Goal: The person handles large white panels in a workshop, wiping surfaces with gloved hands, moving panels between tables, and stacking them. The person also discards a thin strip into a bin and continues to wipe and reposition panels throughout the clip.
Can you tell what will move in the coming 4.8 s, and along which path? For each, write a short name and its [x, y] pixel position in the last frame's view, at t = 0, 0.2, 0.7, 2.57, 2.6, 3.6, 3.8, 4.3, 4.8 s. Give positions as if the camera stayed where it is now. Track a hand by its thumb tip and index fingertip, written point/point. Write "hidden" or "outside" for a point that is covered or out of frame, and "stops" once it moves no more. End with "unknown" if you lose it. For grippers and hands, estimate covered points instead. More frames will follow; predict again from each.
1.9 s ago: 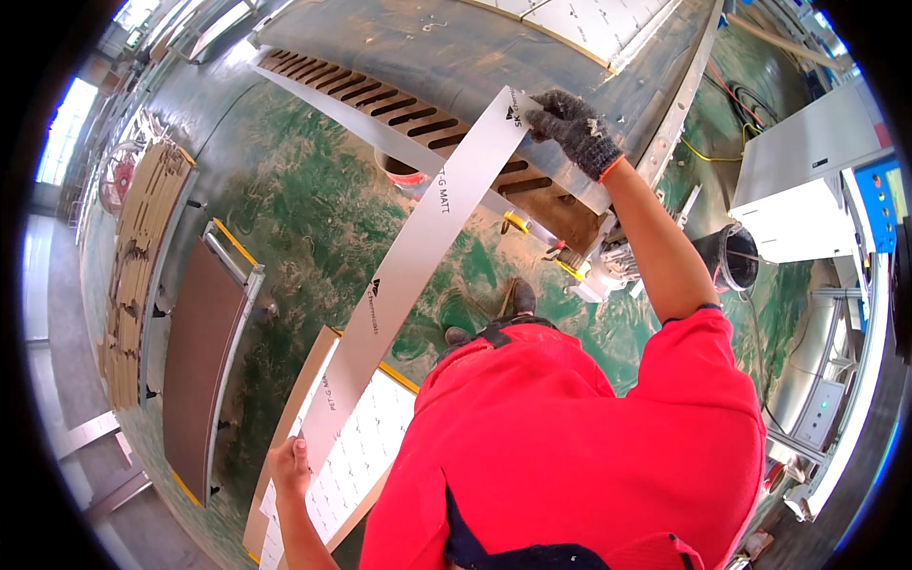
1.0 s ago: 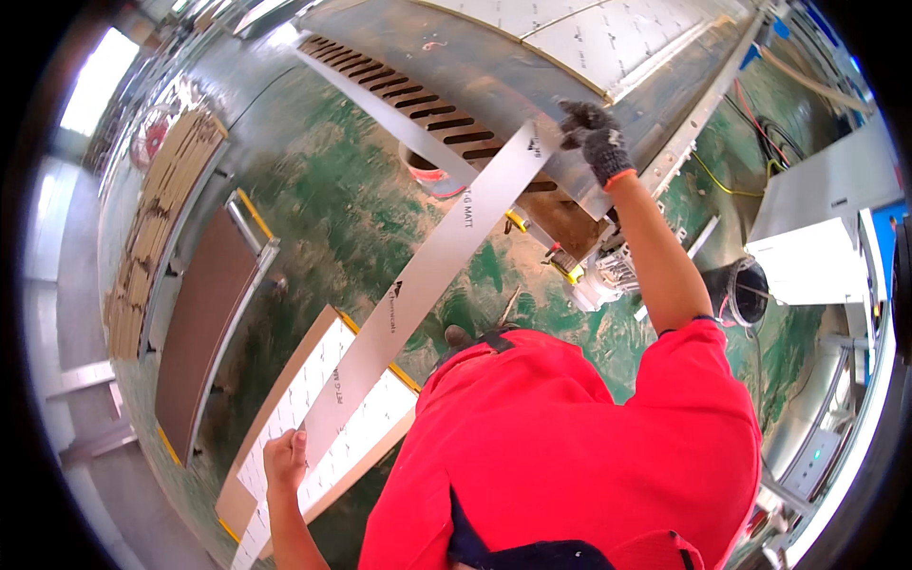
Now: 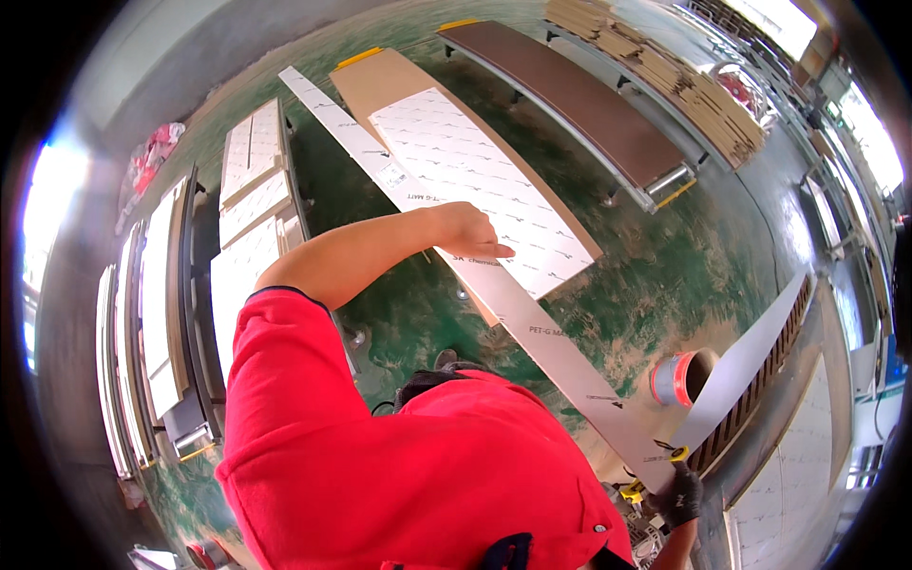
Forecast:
long narrow white panel strip: [453, 245] [407, 231] [283, 197] [167, 475] [163, 476] [141, 500] [140, 501] [126, 489] [123, 470]
left hand: [509, 253]/[475, 257] [449, 234]/[424, 239] [262, 150]/[253, 160] [157, 484]/[157, 464] [154, 484]/[154, 464] [139, 509]/[137, 495] [137, 508]/[135, 494] [124, 496]/[124, 484] [119, 476]/[120, 466]
right hand: [647, 491]/[665, 471] [604, 477]/[620, 456] [571, 406]/[584, 390] [186, 469]/[184, 464] [177, 468]/[173, 461] [158, 516]/[144, 488] [162, 515]/[150, 487] [148, 490]/[144, 470] [161, 479]/[161, 463]

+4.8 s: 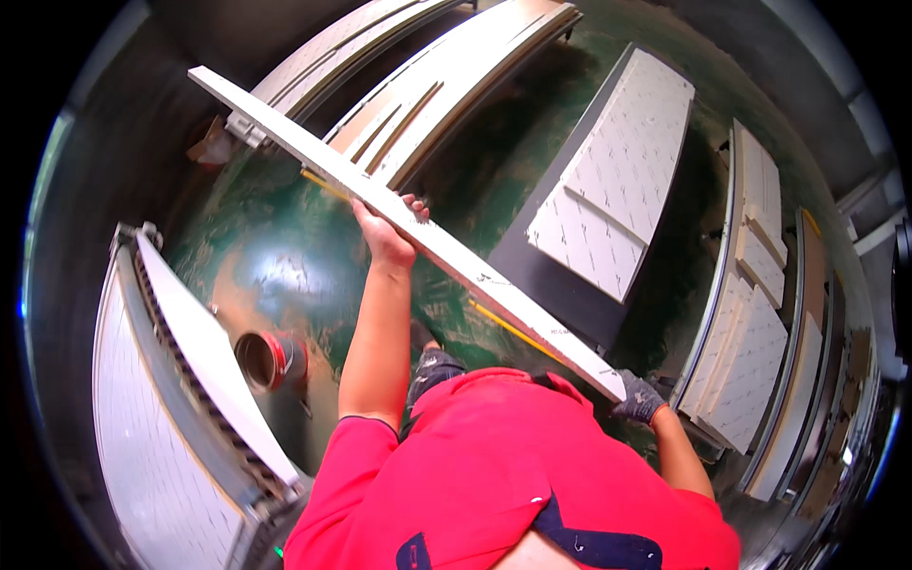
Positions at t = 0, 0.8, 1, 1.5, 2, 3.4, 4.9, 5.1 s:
long narrow white panel strip: [399, 217] [433, 73] [447, 53] [438, 66] [428, 67] [456, 77] [476, 72] [476, 72]
left hand: [353, 203]/[397, 195] [400, 37]/[432, 46] [409, 20]/[447, 31] [425, 71]/[436, 76] [418, 84]/[425, 89] [255, 172]/[254, 178] [335, 140]/[334, 145] [377, 161]/[375, 163]
right hand: [604, 412]/[607, 373] [470, 332]/[493, 322] [435, 255]/[457, 246] [353, 150]/[382, 143] [320, 152]/[336, 167] [408, 89]/[424, 98] [400, 251]/[392, 253] [413, 300]/[407, 299]

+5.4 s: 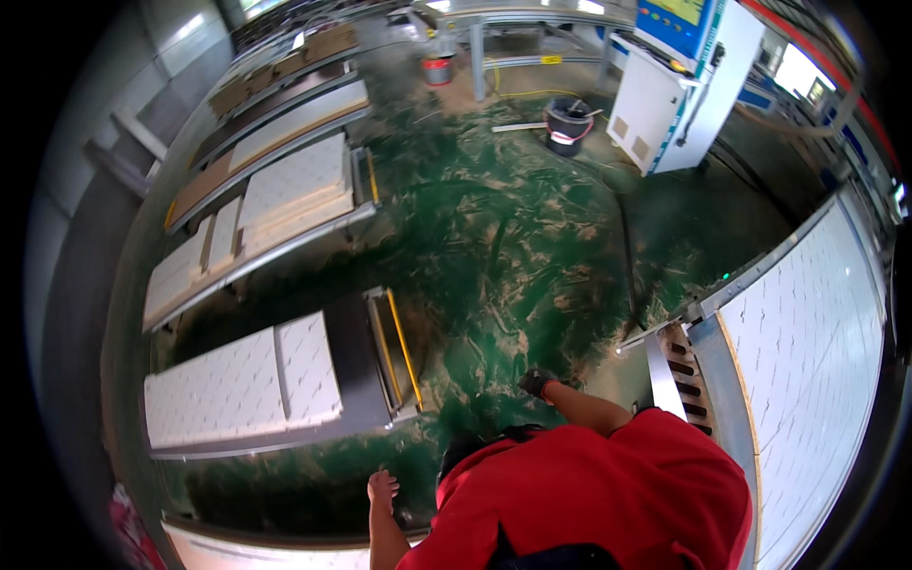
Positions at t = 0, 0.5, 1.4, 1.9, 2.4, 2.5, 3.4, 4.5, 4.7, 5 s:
thin L-shaped offcut strip: hidden hidden hidden [508, 7] [508, 7] [508, 7] [508, 6] [519, 2] outside outside
left hand: [386, 472]/[387, 472] [377, 352]/[380, 358] [359, 212]/[359, 215] [390, 94]/[391, 98] [367, 107]/[367, 114] [362, 108]/[363, 114] [382, 66]/[379, 68] [388, 56]/[388, 58] [387, 58]/[387, 61] [381, 62]/[381, 63]
right hand: [517, 386]/[523, 385] [560, 304]/[564, 313] [470, 108]/[474, 112] [498, 132]/[497, 135] [464, 38]/[463, 43] [458, 22]/[460, 25] [470, 11]/[482, 9] [485, 5]/[485, 7] [482, 2]/[482, 3] outside

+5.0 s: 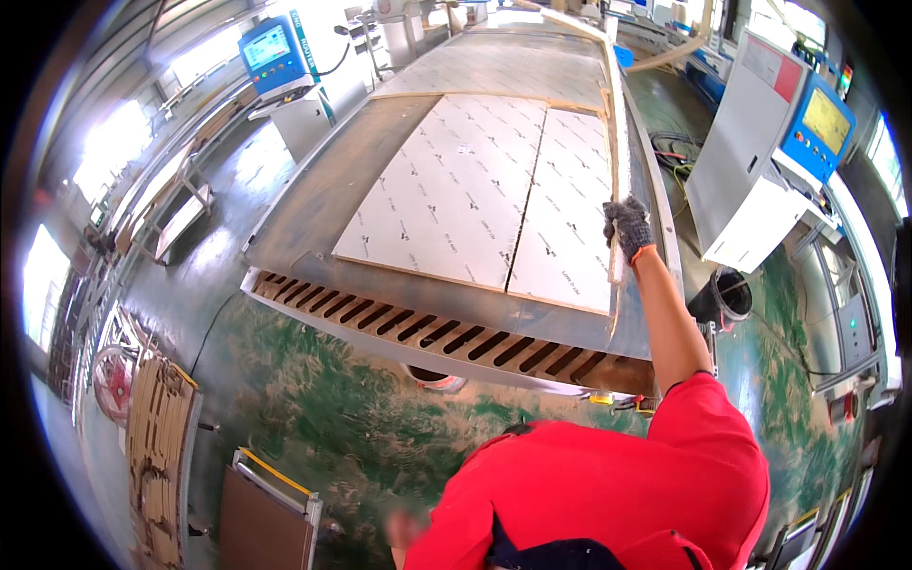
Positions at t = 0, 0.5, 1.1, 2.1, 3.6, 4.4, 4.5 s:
thin L-shaped offcut strip: [618, 114] [501, 72] [270, 215] [203, 291] [177, 251] [134, 268] [131, 271]
left hand: [403, 513]/[399, 511] [381, 524]/[384, 527] [345, 520]/[350, 521] [206, 431]/[210, 433] [158, 313]/[160, 318] [143, 331]/[144, 331] [134, 325]/[135, 326]
right hand: [603, 205]/[610, 208] [497, 231]/[508, 221] [333, 323]/[333, 309] [218, 311]/[222, 309] [178, 258]/[180, 257] [137, 269]/[138, 268] [134, 272]/[135, 271]

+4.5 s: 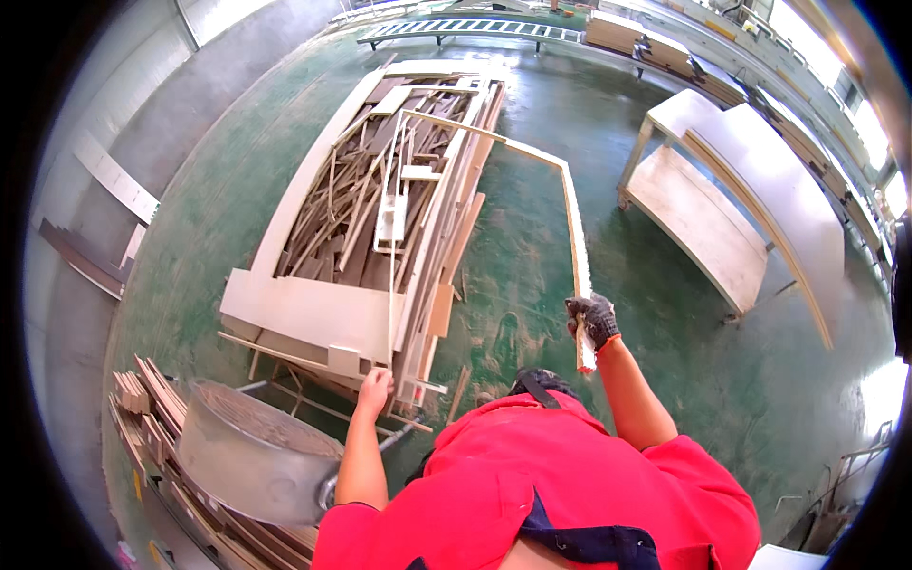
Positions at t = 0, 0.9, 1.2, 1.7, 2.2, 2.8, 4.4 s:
thin L-shaped offcut strip: [571, 207] [469, 86] [472, 93] hidden hidden hidden hidden
left hand: [388, 371]/[391, 373] [414, 368]/[417, 374] [446, 415]/[446, 419] [490, 458]/[498, 462] [608, 503]/[611, 497] [643, 540]/[644, 532] unknown
right hand: [570, 300]/[575, 305] [448, 114]/[449, 115] [477, 273]/[476, 274] [514, 281]/[510, 278] [437, 460]/[440, 457] outside outside

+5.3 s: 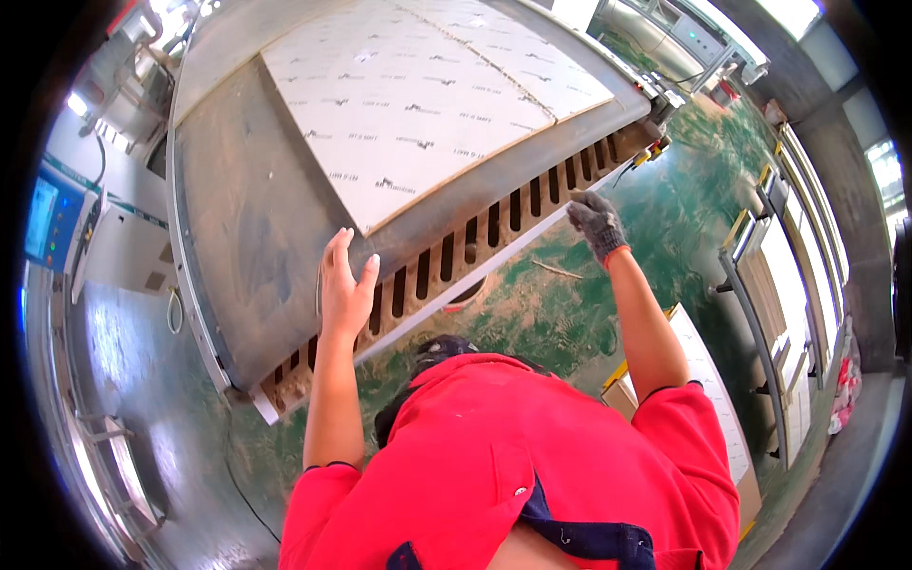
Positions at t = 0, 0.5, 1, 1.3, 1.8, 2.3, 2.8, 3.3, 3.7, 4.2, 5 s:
large wide white panel: [392, 100] [405, 91] [389, 95] [383, 91] [436, 167] [424, 199] [437, 166] [445, 206] [483, 233] [500, 251] [476, 298]
left hand: [375, 258]/[352, 231] [394, 218]/[357, 196] [359, 245]/[322, 244] [355, 231]/[329, 243] [390, 336]/[371, 341] [504, 332]/[499, 322] [527, 281]/[516, 276] [533, 300]/[527, 293] [540, 329]/[538, 320] [567, 355]/[569, 346] [600, 375]/[585, 374]
right hand: [575, 207]/[571, 202] [542, 126]/[547, 109] [549, 120]/[550, 102] [527, 133]/[529, 119] [590, 226]/[579, 215] [491, 102]/[481, 88] [527, 179]/[501, 167] [498, 159]/[479, 143] [604, 340]/[582, 340] [586, 347]/[572, 340] [527, 414]/[506, 432]

